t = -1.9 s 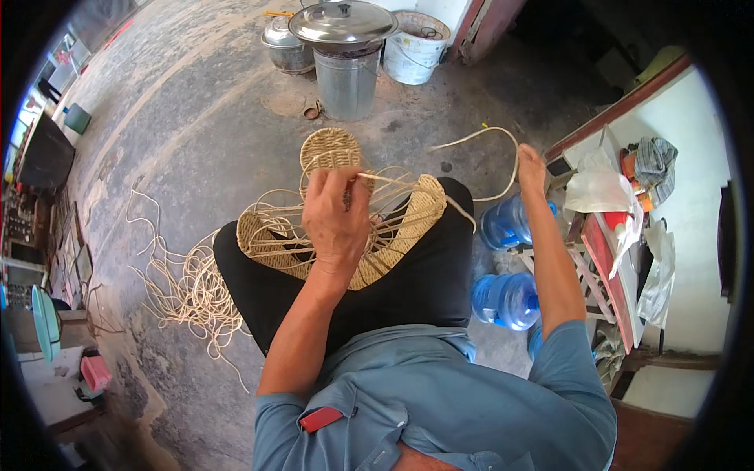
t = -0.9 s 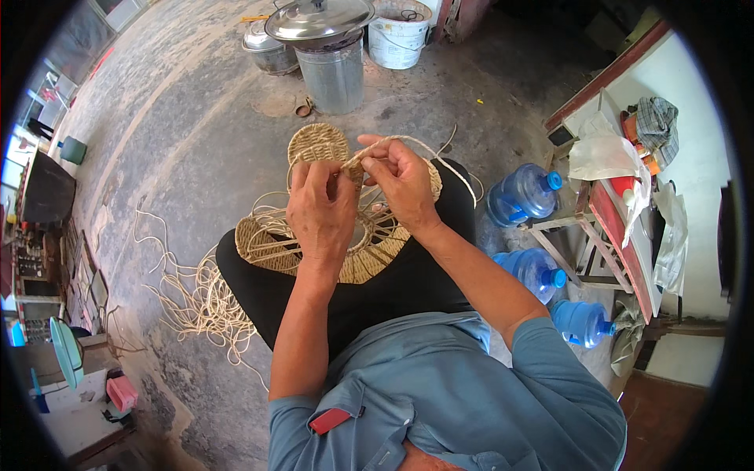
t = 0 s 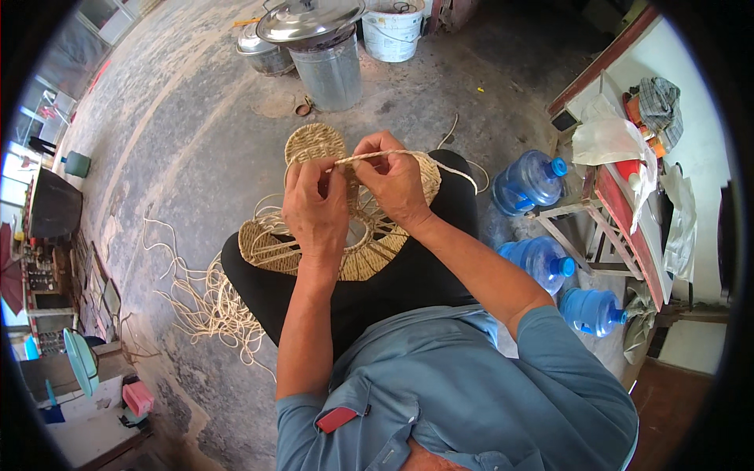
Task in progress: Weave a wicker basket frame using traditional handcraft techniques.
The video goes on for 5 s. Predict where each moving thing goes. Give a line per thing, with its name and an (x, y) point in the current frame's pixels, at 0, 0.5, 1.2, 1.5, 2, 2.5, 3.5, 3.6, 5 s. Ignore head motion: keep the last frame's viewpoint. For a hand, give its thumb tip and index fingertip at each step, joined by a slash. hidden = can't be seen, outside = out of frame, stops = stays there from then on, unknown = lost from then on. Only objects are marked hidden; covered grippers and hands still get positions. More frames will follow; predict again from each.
woven wicker basket frame: (353, 214) (367, 213) (336, 210) (331, 211) (353, 213) stops
long straw weaving cord: (398, 152) (396, 158) (395, 140) (453, 127) (499, 81) (343, 169) (358, 149) (357, 148) (359, 141)
left hand: (337, 169)/(331, 163) (349, 174)/(348, 163) (358, 176)/(356, 166) (399, 170)/(390, 166) (350, 187)/(340, 196) (346, 193)/(338, 197) (325, 177)/(337, 177) (325, 177)/(336, 177) (328, 178)/(315, 125)
right hand: (358, 161)/(359, 154) (355, 163)/(360, 153) (380, 148)/(374, 136) (513, 114)/(520, 113) (537, 121)/(538, 110) (356, 171)/(339, 169) (377, 193)/(354, 168) (374, 190)/(351, 164) (343, 183)/(335, 160)

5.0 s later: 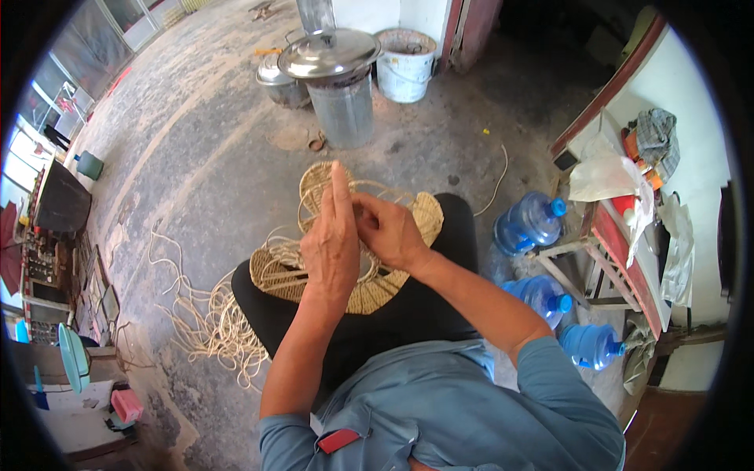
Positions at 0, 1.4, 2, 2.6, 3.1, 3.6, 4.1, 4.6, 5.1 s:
woven wicker basket frame: (359, 250) (339, 250) (331, 252) (330, 250) (332, 250) (331, 252) (329, 258) (338, 252) (343, 251)
long straw weaving cord: (371, 183) (288, 202) (325, 137) (292, 156) (316, 197) (297, 214) (259, 229) (211, 267) (294, 213)
left hand: (341, 216)/(333, 165) (267, 208)/(267, 198) (314, 161)/(307, 140) (319, 205)/(314, 175) (315, 206)/(315, 195) (287, 220)/(281, 231) (217, 245)/(215, 254) (130, 322)/(121, 319) (277, 222)/(284, 209)
right hand: (355, 221)/(348, 199) (351, 229)/(331, 208) (343, 240)/(330, 203) (343, 236)/(330, 206) (342, 232)/(329, 210) (341, 227)/(329, 209) (309, 225)/(309, 217) (299, 226)/(306, 223) (304, 220)/(312, 220)

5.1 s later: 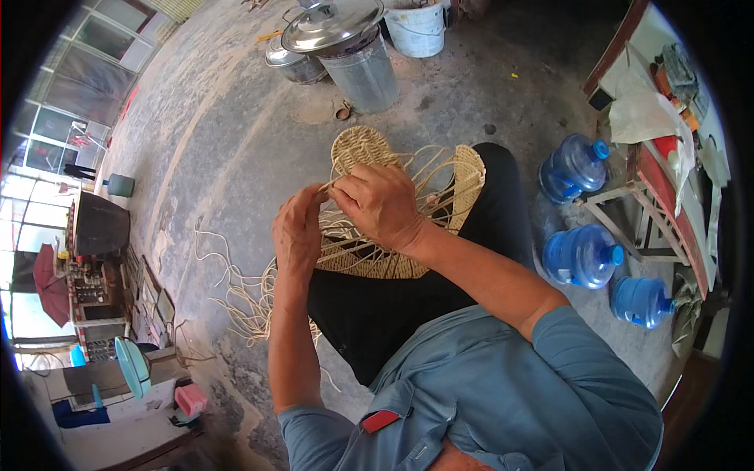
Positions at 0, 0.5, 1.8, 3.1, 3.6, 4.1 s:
long straw weaving cord: (326, 186) (245, 328) (344, 185) (502, 238) (485, 251) (410, 209)
left hand: (311, 198)/(316, 184) (171, 373)/(172, 376) (335, 183)/(337, 173) (332, 187)/(343, 185) (329, 183)/(335, 185) (333, 184)/(343, 178)
right hand: (337, 192)/(346, 190) (335, 195)/(345, 197) (352, 189)/(350, 179) (648, 285)/(650, 299) (617, 226)/(617, 226) (423, 210)/(422, 205)

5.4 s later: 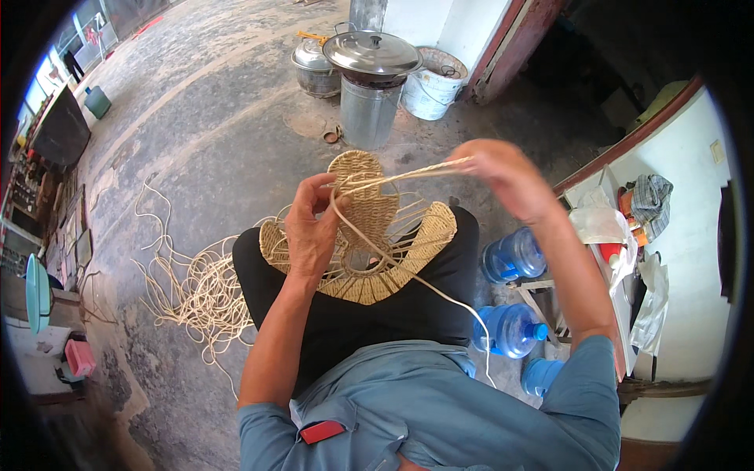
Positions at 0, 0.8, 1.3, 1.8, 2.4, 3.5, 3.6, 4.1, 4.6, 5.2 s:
long straw weaving cord: (406, 175) (514, 213) (497, 199) (492, 240) (508, 227) (512, 221) (515, 221) (514, 221) (515, 147) (542, 159)
left hand: (348, 196)/(336, 180) (343, 196)/(334, 179) (341, 182)/(338, 180) (337, 181)/(342, 186) (324, 182)/(334, 192) (312, 178)/(320, 182) (313, 177)/(322, 181) (313, 178)/(322, 182) (333, 178)/(330, 176) (344, 169)/(346, 180)
right hand: (479, 156)/(464, 162) (701, 248)/(692, 250) (688, 196)/(688, 189) (469, 176)/(471, 166) (340, 211)/(346, 203) (334, 214)/(344, 197) (333, 217)/(347, 194) (333, 202)/(340, 200) (555, 152)/(542, 151) (694, 172)/(691, 169)

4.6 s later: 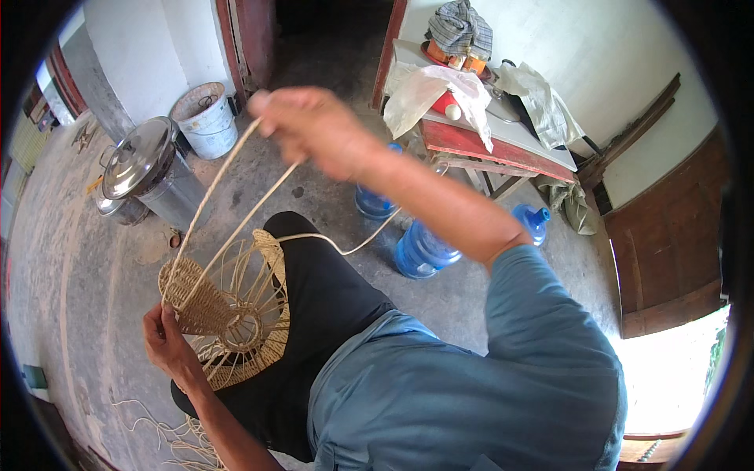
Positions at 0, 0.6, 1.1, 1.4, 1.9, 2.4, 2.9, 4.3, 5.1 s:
woven wicker basket frame: (233, 318) (226, 325) (225, 323) (222, 325) (227, 323) (220, 330) (219, 333) (218, 326) (220, 324)
long straw weaving cord: (242, 141) (287, 114) (223, 286) (206, 301) (220, 263) (179, 301) (178, 301) (247, 130) (218, 292)
left hand: (166, 306)/(166, 304) (163, 294)/(174, 297) (164, 298)/(172, 300) (165, 300)/(172, 298) (169, 297)/(176, 300) (164, 299)/(173, 297) (166, 302)/(173, 296) (168, 292)/(174, 292) (168, 291)/(180, 292)
right hand: (260, 113)/(257, 123) outside (235, 241)/(226, 228) (228, 300)/(216, 290) (249, 239)/(244, 233) (188, 311)/(185, 295) (185, 304)/(187, 300) outside (230, 175)/(230, 168)

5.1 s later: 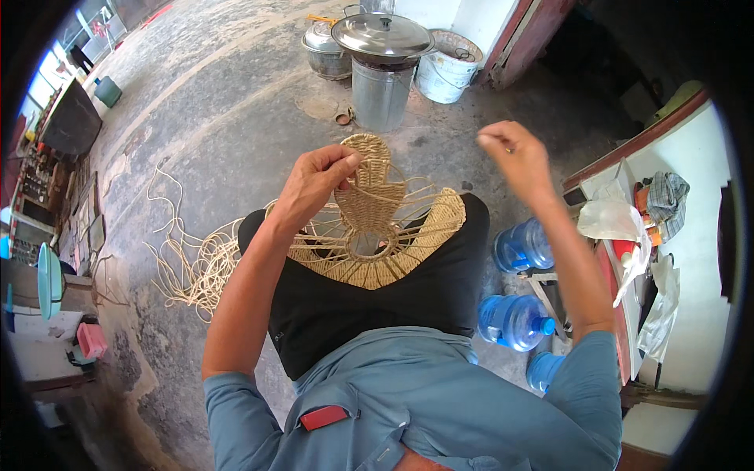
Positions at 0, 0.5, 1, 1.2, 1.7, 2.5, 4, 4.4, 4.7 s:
long straw weaving cord: (395, 200) (359, 175) (364, 171) (364, 170) (370, 160) (526, 126) (445, 111) (391, 180) (369, 189)
left hand: (358, 155)/(360, 165) (356, 158)/(361, 172) (351, 166)/(358, 161) (352, 170)/(353, 161) (354, 170)/(357, 162) (356, 151)/(352, 154) stops
right hand: (487, 139)/(488, 133) (359, 191)/(374, 185) (369, 181)/(378, 185) (370, 181)/(379, 186) (380, 156)/(380, 167) (687, 125)/(678, 126) (492, 102)/(496, 105) (398, 194)/(411, 182) (375, 206)/(382, 196)

